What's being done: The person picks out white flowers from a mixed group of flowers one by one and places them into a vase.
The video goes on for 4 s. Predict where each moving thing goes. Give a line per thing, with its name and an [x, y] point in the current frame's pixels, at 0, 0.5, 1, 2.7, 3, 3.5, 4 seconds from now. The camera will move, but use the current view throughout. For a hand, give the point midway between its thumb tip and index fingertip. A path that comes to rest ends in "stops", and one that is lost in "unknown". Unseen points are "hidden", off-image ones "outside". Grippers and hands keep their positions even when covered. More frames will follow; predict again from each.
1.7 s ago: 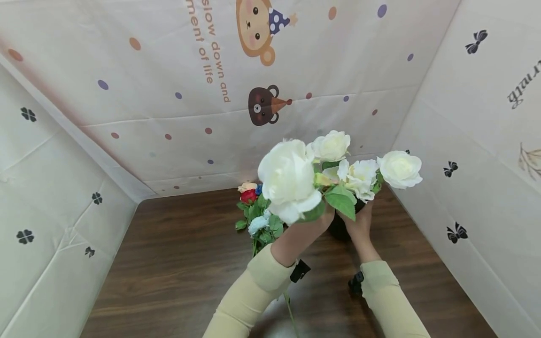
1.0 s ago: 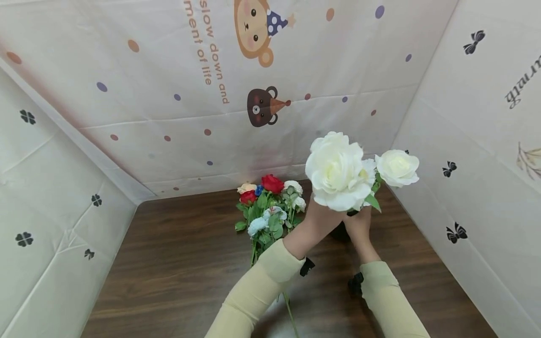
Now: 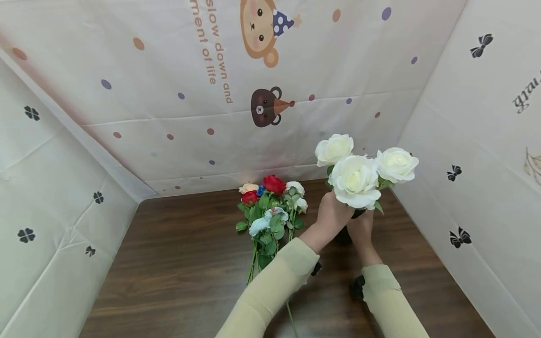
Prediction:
white peony spray: [297, 194] [297, 194] [297, 194] [297, 193] [297, 195] [294, 188] [286, 170]
left hand: [358, 198] [359, 194] [359, 200] [294, 208] [293, 210] [289, 208] [287, 193]

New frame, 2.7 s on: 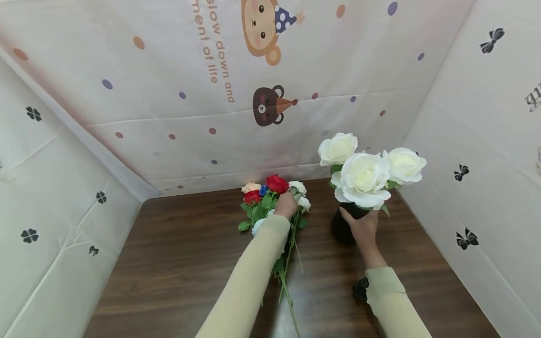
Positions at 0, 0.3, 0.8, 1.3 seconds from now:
white peony spray: [299, 193] [300, 195] [297, 188] [288, 170]
left hand: [297, 208] [295, 210] [292, 208] [290, 193]

